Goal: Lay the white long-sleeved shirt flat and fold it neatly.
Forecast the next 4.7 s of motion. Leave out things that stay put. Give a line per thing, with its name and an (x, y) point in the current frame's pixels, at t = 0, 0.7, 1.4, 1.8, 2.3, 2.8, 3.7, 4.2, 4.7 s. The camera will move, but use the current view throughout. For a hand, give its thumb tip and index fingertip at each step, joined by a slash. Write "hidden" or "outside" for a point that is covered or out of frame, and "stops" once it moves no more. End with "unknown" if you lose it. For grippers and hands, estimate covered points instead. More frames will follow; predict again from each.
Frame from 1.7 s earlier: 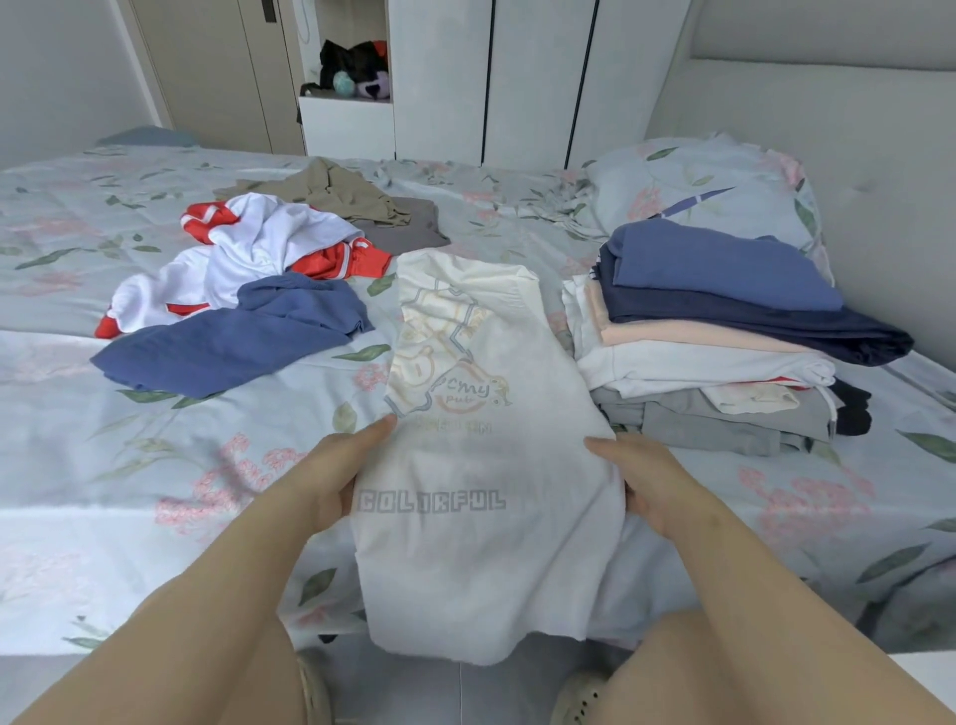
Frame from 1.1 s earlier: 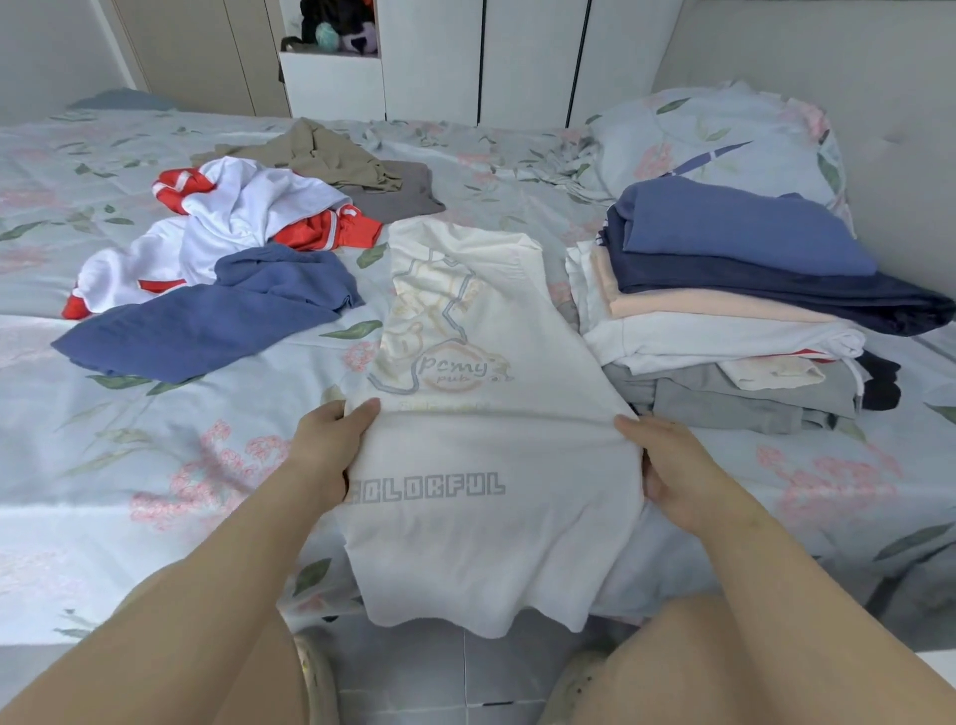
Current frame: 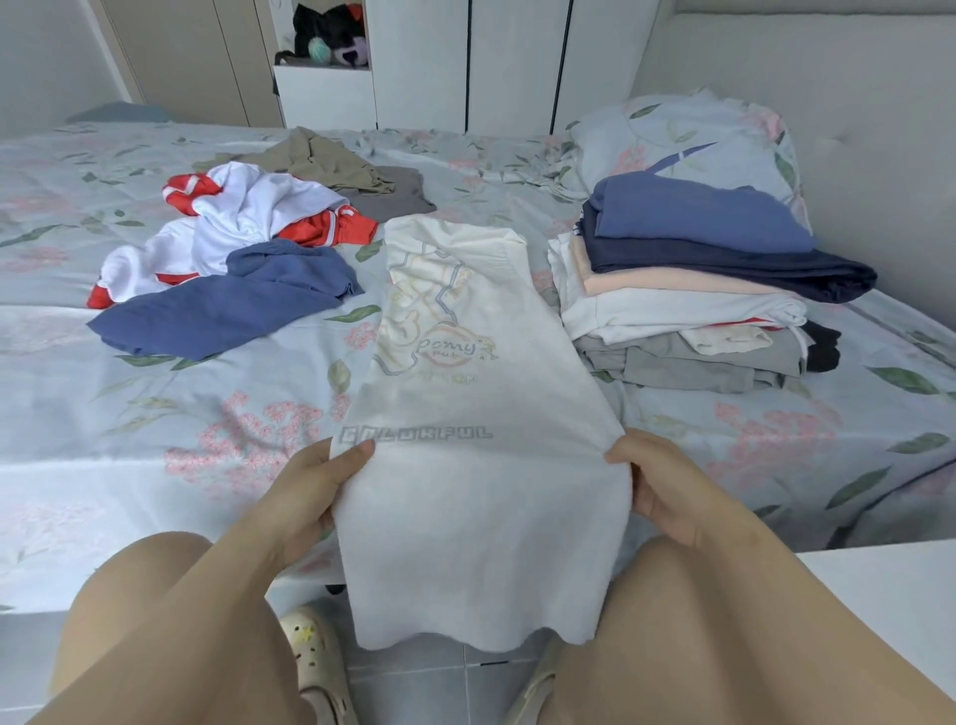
white printed long-sleeved shirt: (475, 404) (471, 355) (463, 341) (446, 392) (429, 325) (447, 346) (443, 335) stops
left hand: (374, 446)/(390, 447) (385, 313)/(388, 303) (407, 340)/(406, 313) (356, 391)/(364, 376) (323, 270)/(337, 277) (375, 308)/(361, 309) (386, 252)/(387, 268) (388, 234)/(373, 247) (356, 309)/(356, 318)
right hand: (593, 459)/(580, 447) (571, 335)/(576, 311) (540, 358)/(533, 336) (542, 416)/(525, 394) (531, 273)/(516, 269) (510, 308)/(519, 290) (519, 222)/(508, 245) (506, 232)/(540, 217) (529, 300)/(541, 289)

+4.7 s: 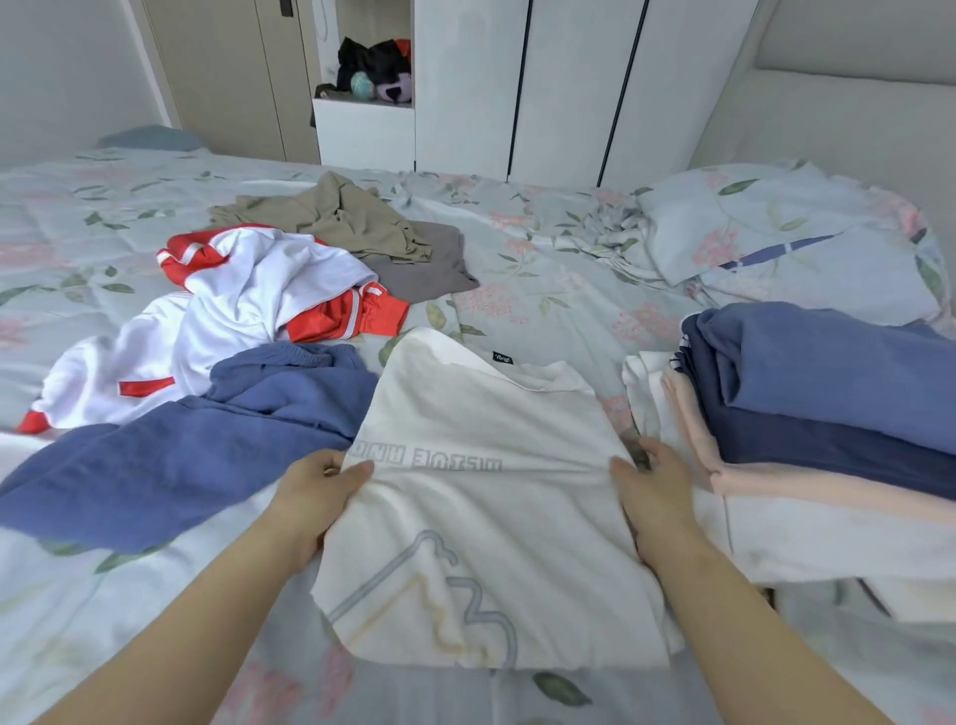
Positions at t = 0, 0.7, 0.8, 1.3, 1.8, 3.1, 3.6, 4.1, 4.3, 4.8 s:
white printed long-sleeved shirt: (490, 508) (498, 555) (493, 555) (490, 589) (485, 522) (489, 544) (497, 437) (501, 619) (500, 616) (495, 579)
left hand: (372, 462)/(371, 477) (368, 617)/(371, 658) (345, 585)/(337, 649) (385, 513)/(355, 521) (393, 374)/(378, 363) (414, 456)/(397, 465) (392, 310)/(394, 310) (368, 605)/(354, 616) (371, 537)/(346, 556) (355, 514)/(293, 510)
right hand: (610, 462)/(622, 436) (625, 601)/(639, 554) (643, 596)/(653, 552) (593, 541)/(615, 492) (564, 389)/(573, 380) (562, 470)/(603, 456) (612, 349)/(597, 349) (609, 630)/(602, 618) (609, 579)/(607, 586) (622, 542)/(656, 529)

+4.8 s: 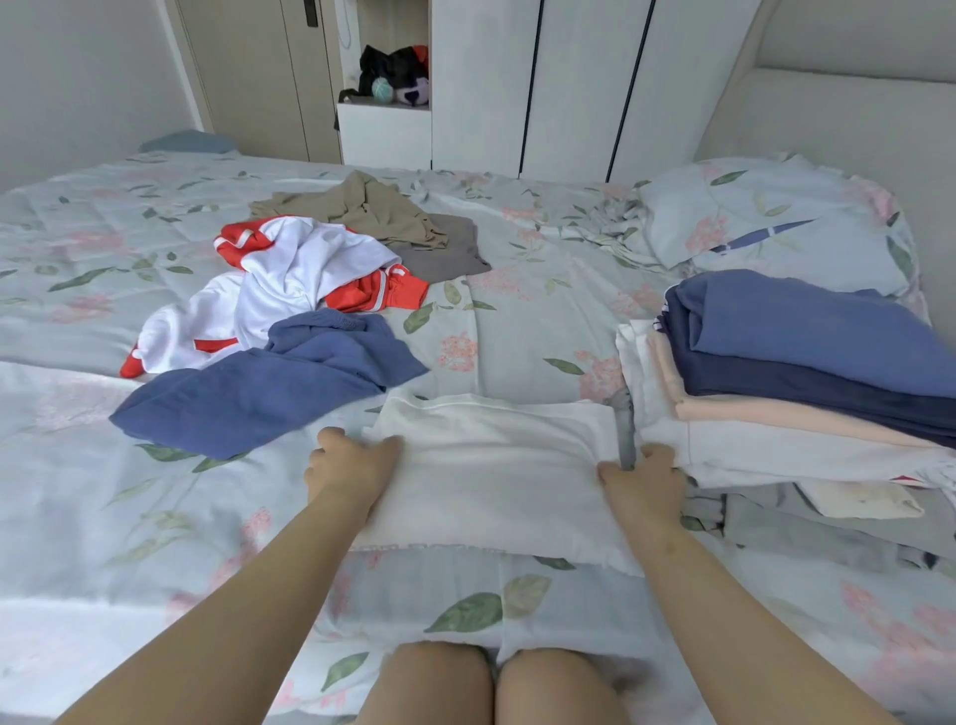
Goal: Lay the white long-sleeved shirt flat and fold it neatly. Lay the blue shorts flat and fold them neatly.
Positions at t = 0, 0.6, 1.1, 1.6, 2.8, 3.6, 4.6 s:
white printed long-sleeved shirt: (500, 478) (526, 423) (806, 234) (807, 312) (802, 321) stops
blue shorts: (269, 386) (269, 386) (269, 386) (269, 386) (269, 386) (357, 426) (416, 503)
left hand: (389, 438)/(339, 439) (419, 348)/(422, 375) (673, 157)/(678, 182) (790, 281)/(778, 266) (392, 412)/(379, 399) (428, 481)/(434, 470) (469, 454)/(466, 436)
right hand: (605, 463)/(635, 458) (620, 384)/(618, 397) (934, 217)/(927, 227) (826, 286)/(833, 276) (472, 386)/(478, 363) (510, 433)/(505, 416) (535, 432)/(522, 431)

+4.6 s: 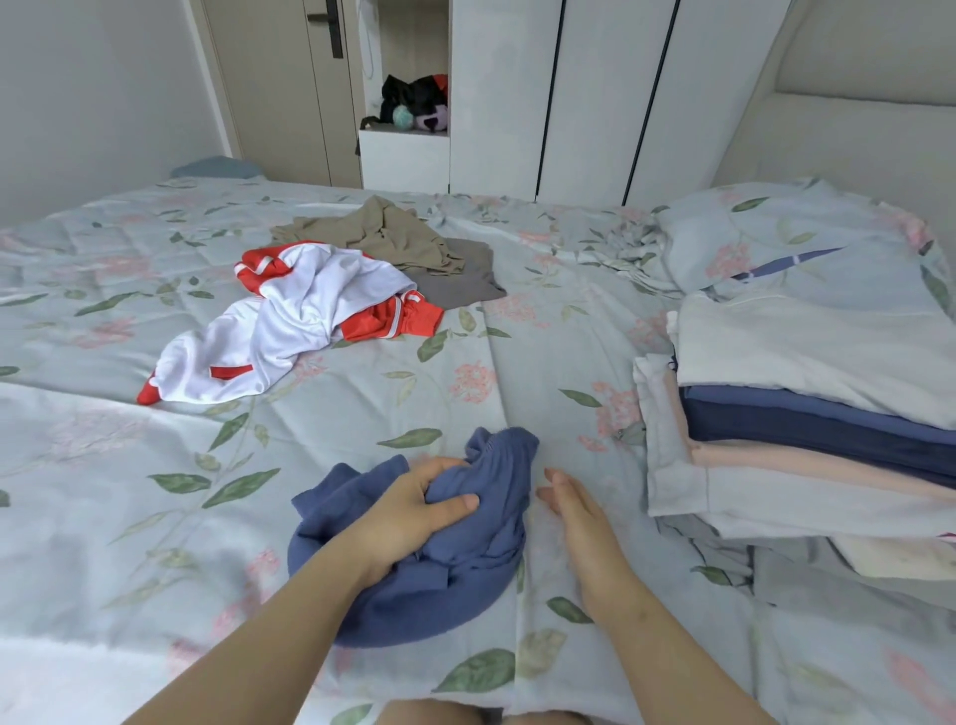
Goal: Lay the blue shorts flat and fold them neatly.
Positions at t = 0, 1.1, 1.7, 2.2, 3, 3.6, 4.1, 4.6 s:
blue shorts: (426, 546) (434, 474) (427, 467) (507, 428) (492, 510) (524, 461) (506, 263) (512, 34)
left hand: (481, 495)/(479, 475) (443, 176)/(440, 178) (502, 112)/(414, 100) (461, 95)/(430, 110) (390, 244)/(285, 193) (294, 212)/(268, 192) outside unknown
right hand: (551, 471)/(537, 469) (585, 270)/(595, 231) (629, 146)/(641, 132) (765, 32)/outside (669, 315)/(679, 307) (678, 280)/(710, 276) outside unknown

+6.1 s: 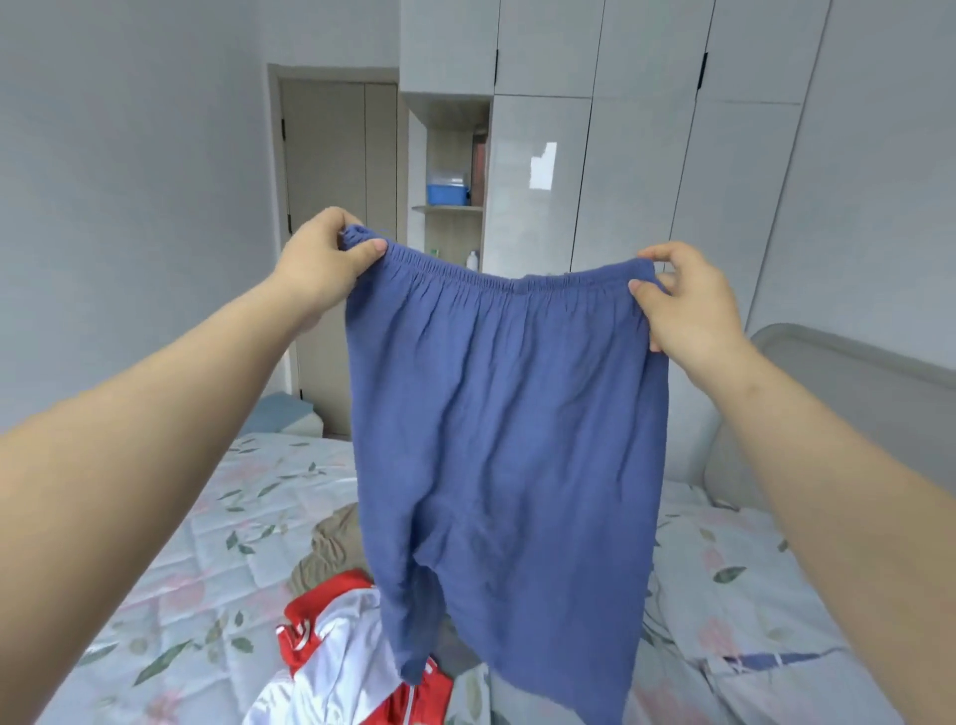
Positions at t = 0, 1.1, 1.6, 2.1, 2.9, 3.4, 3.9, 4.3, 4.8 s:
blue shorts: (508, 463) outside outside outside (316, 630) (378, 630) (477, 499) (501, 471) (410, 706)
left hand: (381, 237)/(370, 241) (427, 708)/(437, 714) (327, 724)/(338, 685) (313, 686)/(314, 642) (314, 407)/(318, 416) (361, 405)/(375, 417) (436, 312)/(454, 316) (478, 364)/(477, 357) (388, 589)/(405, 590)
right hand: (641, 280)/(631, 260) outside/(420, 704) outside (383, 663)/(390, 627) (443, 441)/(434, 458) (506, 435)/(500, 454) (556, 357)/(567, 362) (552, 376)/(562, 360) (470, 675)/(469, 677)

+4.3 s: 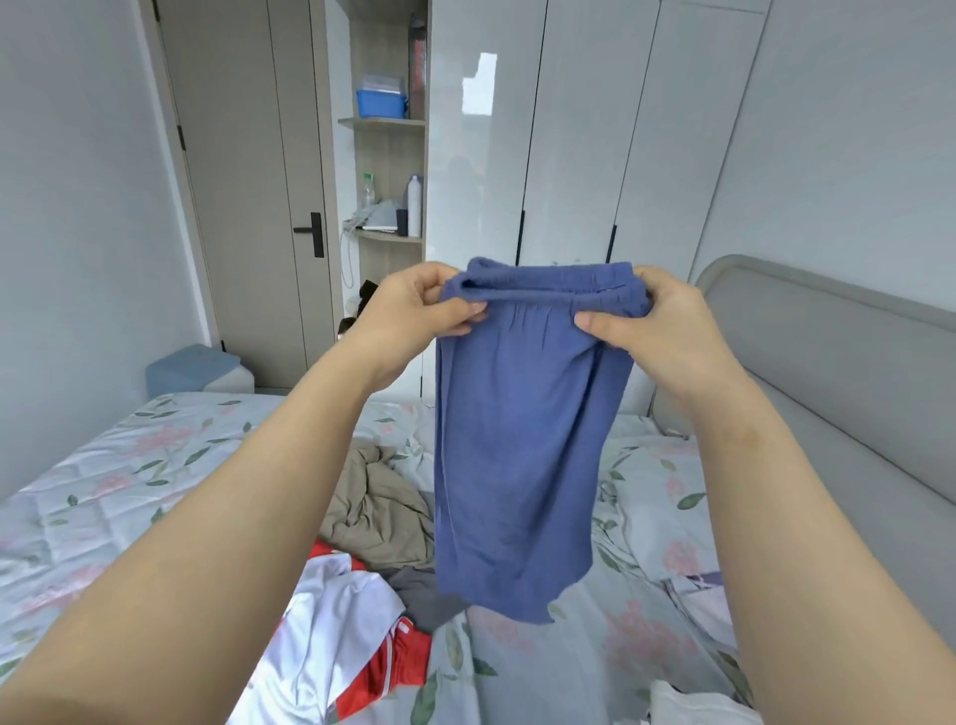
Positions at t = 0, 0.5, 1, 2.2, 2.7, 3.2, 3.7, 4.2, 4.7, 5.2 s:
blue shorts: (523, 441) outside outside outside outside outside outside outside (603, 718) outside
left hand: (474, 301)/(474, 292) (382, 604)/(403, 600) outside outside outside outside outside/(385, 706) outside (569, 684)/(567, 677) outside
right hand: (577, 313)/(590, 292) (517, 716)/(518, 723) outside outside outside outside outside outside outside/(661, 706) outside

